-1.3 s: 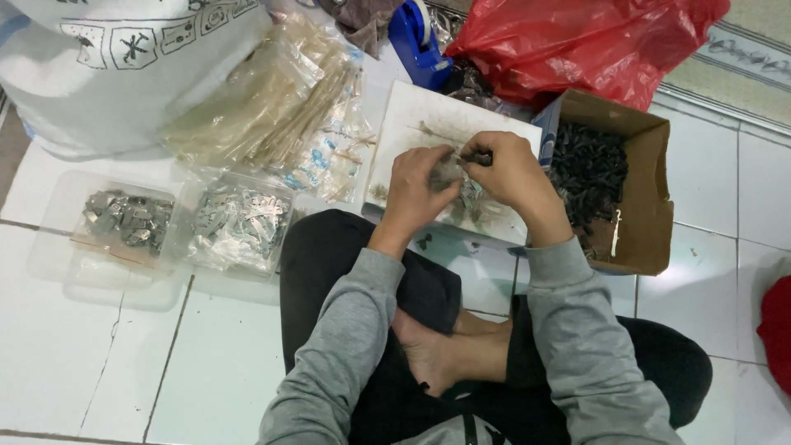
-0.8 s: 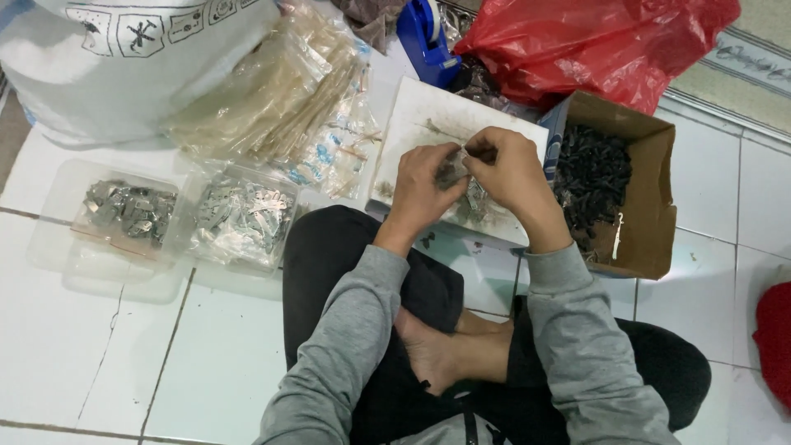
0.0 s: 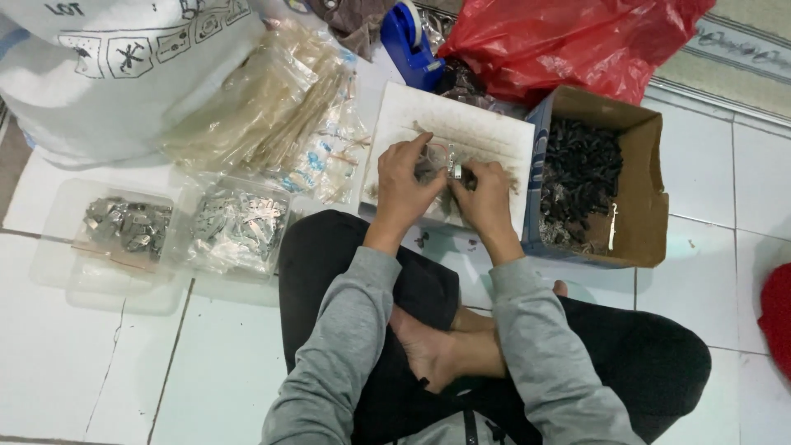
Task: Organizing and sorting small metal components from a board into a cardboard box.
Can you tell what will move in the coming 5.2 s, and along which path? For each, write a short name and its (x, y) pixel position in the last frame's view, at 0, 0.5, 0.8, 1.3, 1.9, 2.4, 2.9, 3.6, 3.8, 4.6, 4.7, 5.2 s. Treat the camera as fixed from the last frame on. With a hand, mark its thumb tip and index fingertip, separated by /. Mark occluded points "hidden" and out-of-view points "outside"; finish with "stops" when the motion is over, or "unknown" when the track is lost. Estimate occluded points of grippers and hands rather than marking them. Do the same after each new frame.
right hand: (451, 183)/(463, 167) (475, 170)/(471, 160) (473, 153)/(477, 127) (467, 151)/(467, 129) (457, 180)/(460, 168) (452, 173)/(453, 155) (471, 158)/(470, 153) (456, 160)/(453, 152) (456, 152)/(455, 146) (471, 180)/(470, 175) (469, 180)/(470, 174) (477, 168)/(479, 162)

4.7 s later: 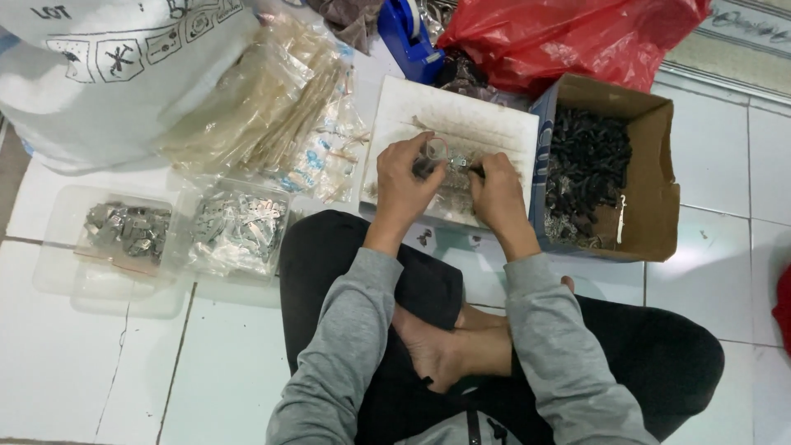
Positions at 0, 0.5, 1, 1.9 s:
small clear plastic bag of parts: (431, 157) (439, 165) (435, 161) (446, 166)
left hand: (444, 165)/(432, 134) (450, 175)/(443, 138) (447, 168)/(436, 135) (454, 178)/(449, 140)
right hand: (472, 175)/(473, 168) (479, 163)/(481, 156) (488, 173)/(496, 153) (479, 175)/(483, 168)

